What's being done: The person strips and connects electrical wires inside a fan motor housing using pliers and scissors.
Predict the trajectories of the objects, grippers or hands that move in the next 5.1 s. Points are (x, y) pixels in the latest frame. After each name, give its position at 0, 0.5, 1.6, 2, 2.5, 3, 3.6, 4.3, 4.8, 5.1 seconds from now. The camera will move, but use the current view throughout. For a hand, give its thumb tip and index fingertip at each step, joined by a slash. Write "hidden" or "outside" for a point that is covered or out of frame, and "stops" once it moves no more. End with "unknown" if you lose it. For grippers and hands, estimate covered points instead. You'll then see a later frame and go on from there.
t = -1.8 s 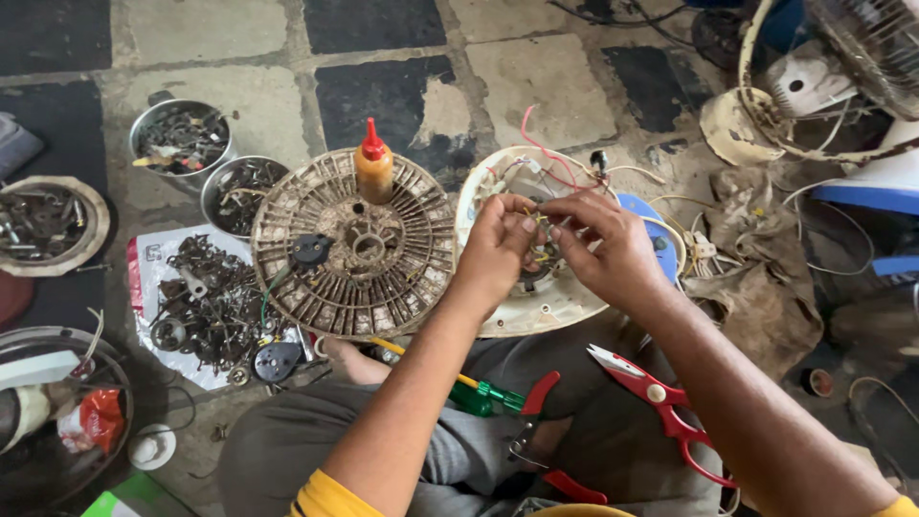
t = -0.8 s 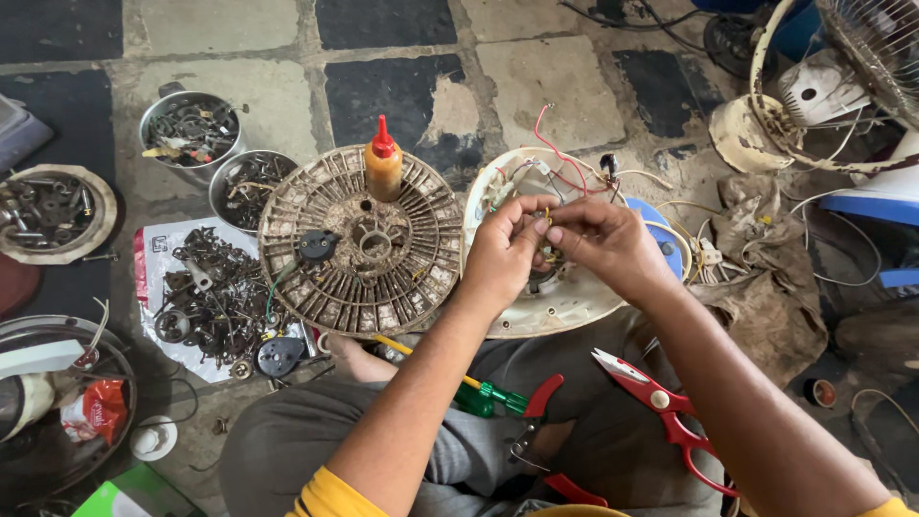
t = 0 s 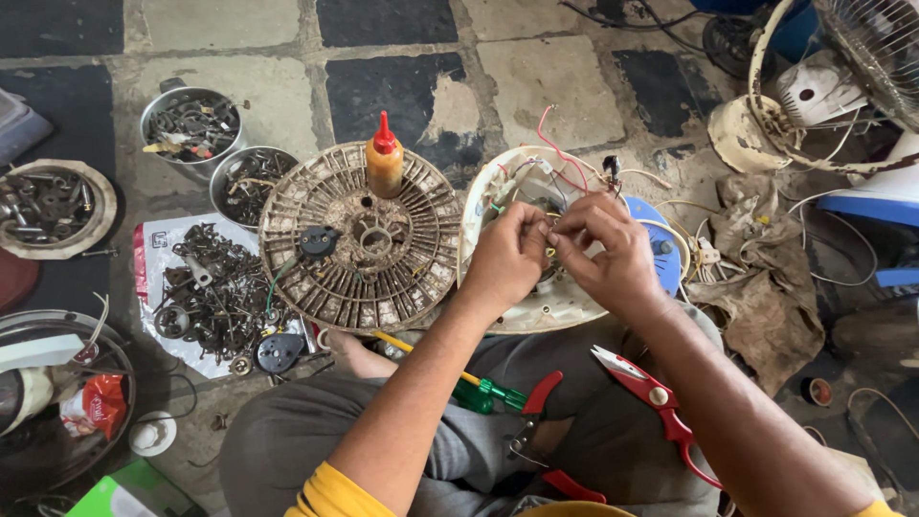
red-handled scissors: (665, 404) (665, 404) (731, 401) (676, 295) (675, 292) (673, 290) (787, 284) (709, 416) (742, 445) (770, 358)
thin yellow wires: (550, 238) (548, 227) (553, 225) (556, 230) (557, 230) (557, 232) (552, 228) (593, 264) stops
left hand: (545, 224)/(546, 225) (543, 221)/(546, 227) (546, 232)/(548, 224) (547, 235)/(551, 227) (548, 235)/(550, 228) (548, 236)/(553, 229) (554, 236)/(549, 202) (680, 416)/(663, 368) (716, 504)/(714, 404) (543, 323)/(534, 278)
right hand: (555, 238)/(561, 228) (556, 234)/(560, 230) (702, 417)/(732, 418) (674, 324)/(697, 317) (674, 321)/(706, 316) (675, 322)/(707, 317) (754, 325)/(752, 311) (684, 409)/(705, 349) (696, 391)/(668, 360) (717, 350)/(714, 320)

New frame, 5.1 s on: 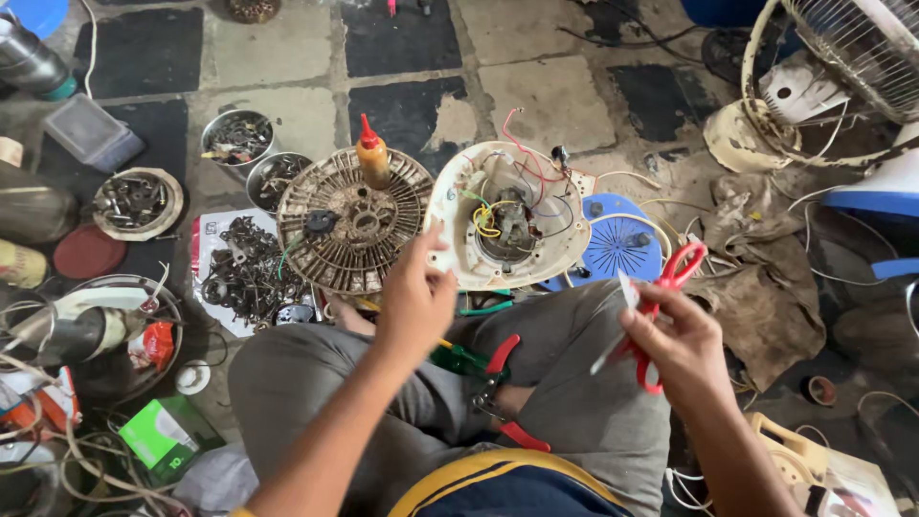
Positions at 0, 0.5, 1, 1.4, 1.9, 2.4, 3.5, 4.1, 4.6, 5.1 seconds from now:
red-handled scissors: (649, 310) (548, 154) (509, 161) (524, 164) (584, 203) (531, 217) (528, 135) (517, 174) (537, 151) (529, 151)
left hand: (457, 271)/(446, 231) (475, 223)/(474, 213) (469, 217)/(476, 213) (484, 214)/(489, 210) (484, 206)/(487, 203) (483, 207)/(487, 210) (486, 208)/(497, 215) stops
right hand: (627, 315)/(633, 293) (519, 210)/(523, 171) (490, 220)/(489, 177) (503, 223)/(506, 182) (557, 203)/(568, 196) (496, 212)/(517, 219) (507, 196)/(513, 156) (506, 212)/(494, 192) (510, 208)/(504, 166) (501, 213)/(492, 169)

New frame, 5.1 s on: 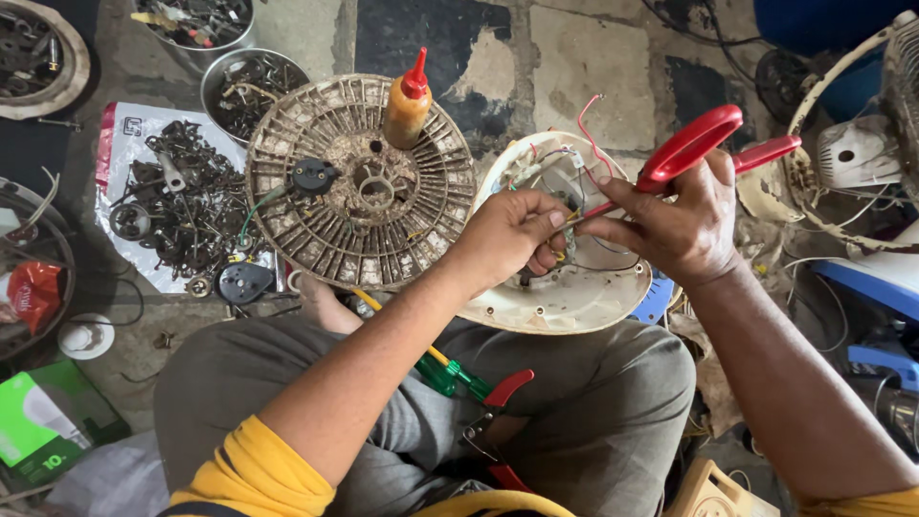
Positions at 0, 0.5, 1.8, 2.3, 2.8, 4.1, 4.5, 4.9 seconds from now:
red-handled scissors: (658, 175) (764, 176) (745, 399) (756, 393) (667, 286) (594, 304) (731, 315) (746, 241)
thin yellow wires: (561, 238) (558, 220) (644, 299) (644, 299) (577, 251) (579, 245) (565, 233) (569, 232)
left hand: (560, 215)/(570, 225) (557, 215)/(564, 217) (605, 341)/(602, 312) (574, 281)/(577, 257) (564, 249)/(567, 212) (578, 246)/(571, 243) (567, 230)/(566, 228) (554, 219)/(558, 219)
right hand: (586, 235)/(601, 182) (643, 239)/(682, 200) (689, 386)/(705, 394) (700, 376)/(715, 382) (621, 282)/(626, 270) (598, 246)/(582, 259) (769, 234)/(752, 252) (664, 252)/(694, 223)

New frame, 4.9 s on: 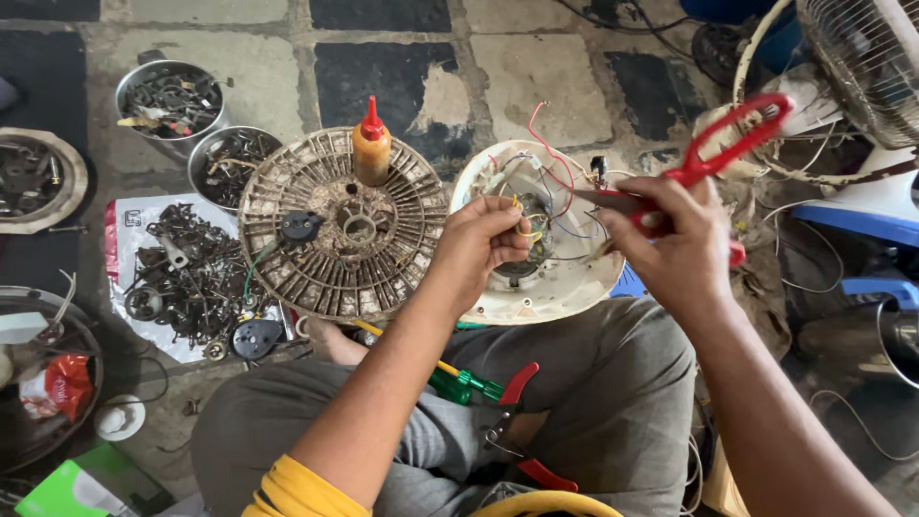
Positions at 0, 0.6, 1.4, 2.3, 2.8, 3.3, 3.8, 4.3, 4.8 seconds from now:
red-handled scissors: (675, 190) (584, 189) (595, 168) (660, 204) (623, 187) (739, 164) (561, 288) stops
thin yellow wires: (526, 218) (529, 214) (529, 227) (538, 222) (538, 227) (524, 220) (542, 225) stops
left hand: (511, 211)/(516, 210) (520, 218)/(523, 218) (522, 216)/(536, 214) (529, 221)/(537, 217) (527, 221)/(536, 222) (519, 215)/(524, 213) (538, 224)/(536, 220) (536, 232)/(538, 232) (537, 233)/(537, 232)
right hand: (610, 216)/(628, 185) (559, 241)/(540, 204) (549, 230)/(550, 190) (590, 228)/(618, 210) (546, 233)/(581, 198) (673, 172)/(672, 185) (564, 247)/(545, 238) (564, 235)/(547, 237) (559, 236)/(542, 240)

